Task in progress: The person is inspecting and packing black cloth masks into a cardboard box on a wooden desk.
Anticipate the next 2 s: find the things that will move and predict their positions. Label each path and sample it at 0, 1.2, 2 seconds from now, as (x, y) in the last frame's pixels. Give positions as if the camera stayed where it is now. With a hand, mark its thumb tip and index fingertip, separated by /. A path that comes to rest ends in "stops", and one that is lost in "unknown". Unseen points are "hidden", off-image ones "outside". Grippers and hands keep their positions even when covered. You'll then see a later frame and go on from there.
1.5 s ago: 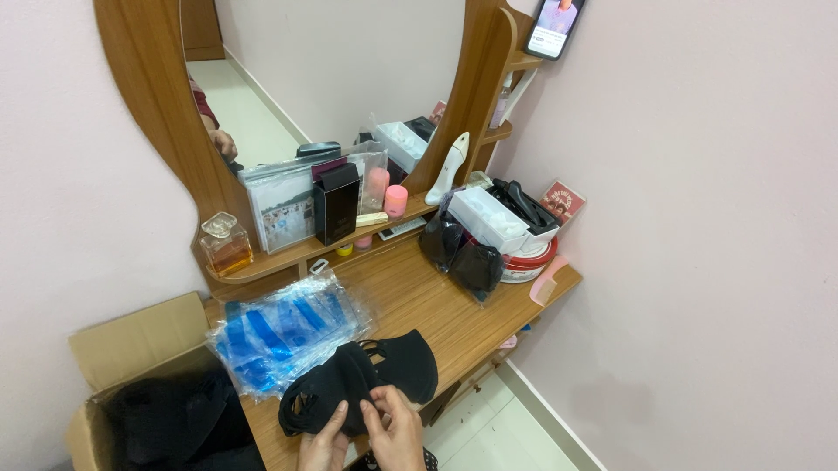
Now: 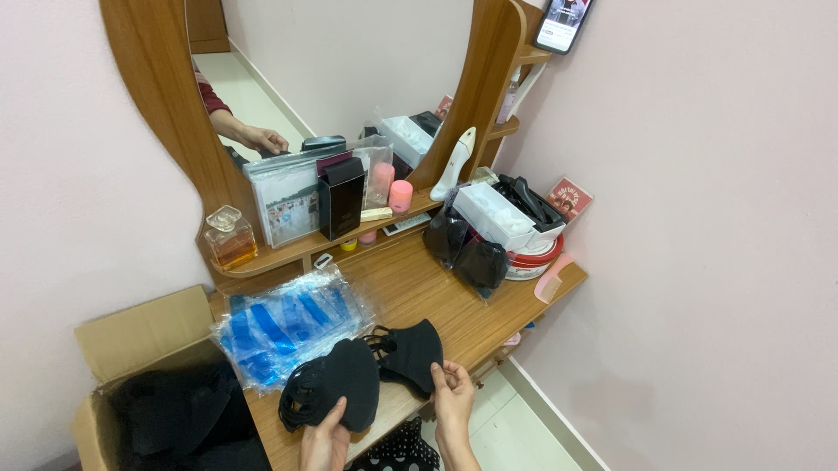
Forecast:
left hand: (341, 400)/(328, 383) (342, 391)/(328, 373) (346, 397)/(346, 382)
right hand: (436, 363)/(435, 366) (418, 375)/(427, 359) (380, 389)/(385, 358)

